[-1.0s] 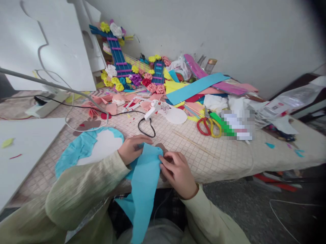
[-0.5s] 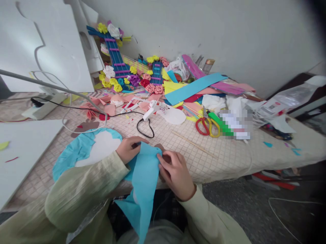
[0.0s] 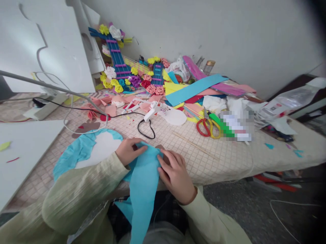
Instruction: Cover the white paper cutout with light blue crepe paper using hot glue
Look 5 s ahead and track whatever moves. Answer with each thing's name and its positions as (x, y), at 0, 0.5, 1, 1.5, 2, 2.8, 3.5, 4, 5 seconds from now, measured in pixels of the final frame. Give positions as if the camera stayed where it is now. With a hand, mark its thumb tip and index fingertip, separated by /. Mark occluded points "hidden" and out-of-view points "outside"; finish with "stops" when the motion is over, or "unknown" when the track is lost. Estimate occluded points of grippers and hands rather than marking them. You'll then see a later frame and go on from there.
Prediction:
light blue crepe paper strip: (144, 186) (147, 185) (141, 194) (138, 199) (138, 197) (137, 198) (139, 196) stops
left hand: (148, 147)/(147, 144) (149, 147)/(145, 154) (152, 170)/(158, 170) (150, 188)/(157, 179) (149, 181)/(156, 181) (146, 177)/(155, 174) (137, 169)/(134, 170) (138, 168)/(142, 158) (136, 168)/(141, 160)
right hand: (160, 169)/(156, 157) (164, 163)/(161, 152) (165, 161)/(160, 151) (165, 160)/(158, 154) (165, 160)/(158, 154) (160, 156)/(159, 154) (160, 157)/(159, 155) (161, 157)/(159, 155) (158, 160)/(159, 155)

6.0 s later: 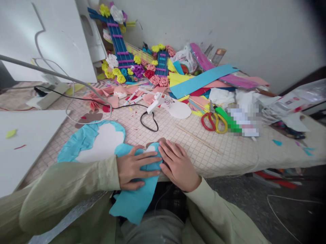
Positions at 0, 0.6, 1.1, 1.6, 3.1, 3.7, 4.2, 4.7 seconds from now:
left hand: (144, 185)/(159, 175) (143, 189)/(161, 176) (143, 193)/(161, 177) (141, 199)/(161, 179) (120, 175)/(126, 174) (135, 168)/(127, 170) (101, 194)/(101, 207) (119, 199)/(140, 182)
right hand: (161, 165)/(158, 147) (165, 169)/(159, 153) (165, 168)/(159, 153) (164, 165)/(159, 149) (159, 176)/(155, 156) (159, 176)/(155, 156) (157, 175)/(154, 156) (157, 178)/(154, 160)

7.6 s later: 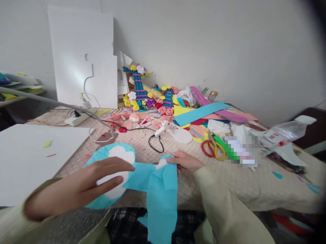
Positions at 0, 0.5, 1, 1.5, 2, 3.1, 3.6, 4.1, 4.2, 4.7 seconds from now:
light blue crepe paper strip: (162, 200) (147, 190) (147, 191) stops
white paper cutout partly covered in blue crepe: (115, 171) (104, 162) stops
left hand: (111, 177)/(123, 159) (146, 170)/(156, 163) (147, 172)/(159, 164) (146, 176)/(159, 167) (151, 169)/(159, 166) (151, 175)/(160, 173) (157, 176)/(158, 173) stops
right hand: (166, 160)/(170, 168) (151, 157)/(154, 163) (157, 158)/(154, 159) (161, 167)/(158, 160) (161, 175)/(157, 171) (167, 176)/(160, 171) (167, 181)/(158, 176) (167, 190)/(156, 185) (167, 189)/(156, 184) (170, 188)/(161, 186)

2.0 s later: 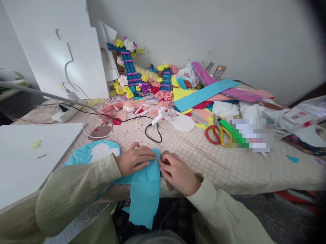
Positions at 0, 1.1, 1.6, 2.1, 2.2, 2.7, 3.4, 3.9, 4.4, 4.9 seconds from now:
white hot glue gun: (159, 116) (159, 116) (159, 116) (159, 116) (159, 116) (159, 116) (159, 112) (164, 106) (234, 141) (246, 165)
left hand: (149, 164)/(158, 159) (149, 169)/(159, 166) (156, 170)/(157, 166) stops
right hand: (160, 169)/(156, 164) (166, 171)/(158, 165) (166, 176)/(156, 171) (167, 184)/(155, 180) (167, 184)/(155, 179) (170, 184)/(159, 182) (153, 114)/(157, 123) (162, 108)/(161, 115) (243, 144)/(224, 148) (224, 161)/(219, 154)

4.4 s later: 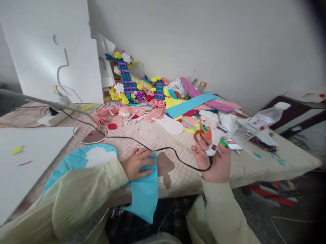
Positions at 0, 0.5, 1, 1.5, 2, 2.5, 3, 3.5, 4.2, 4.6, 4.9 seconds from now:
white hot glue gun: (216, 139) (226, 158) (190, 158) (186, 164) (185, 168) (179, 165) (175, 167) (174, 166) (174, 164) stops
left hand: (152, 172)/(156, 166) (153, 171)/(156, 166) (157, 174)/(157, 166) (157, 176)/(151, 174) (150, 174)/(150, 176) stops
right hand: (222, 141)/(210, 145) (210, 156)/(206, 151) (186, 168)/(184, 166) (183, 172)/(179, 167) (184, 176)/(183, 167) (180, 171)/(181, 174) (178, 172)/(184, 174) (176, 171)/(183, 174) (176, 169)/(181, 171) (177, 167)/(181, 169) (178, 166)/(181, 168)

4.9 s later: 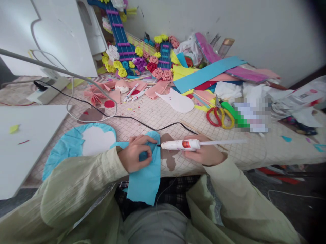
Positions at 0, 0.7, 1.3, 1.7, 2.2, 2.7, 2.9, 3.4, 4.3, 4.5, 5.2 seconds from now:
white hot glue gun: (181, 145) (182, 143) (182, 140) (182, 139) (181, 137) (181, 136) (180, 136) (197, 105) (175, 101) stops
thin wooden skewer: hidden hidden hidden hidden hidden hidden hidden hidden (195, 124) (200, 130) (176, 135)
left hand: (150, 158)/(150, 160) (150, 158)/(149, 160) (150, 158)/(150, 160) (150, 157)/(150, 160) (150, 157)/(150, 160) (150, 157)/(150, 160) (150, 157)/(150, 160) (149, 158)/(150, 160) (149, 158)/(150, 160) (153, 158)/(155, 155) (154, 158)/(159, 156)

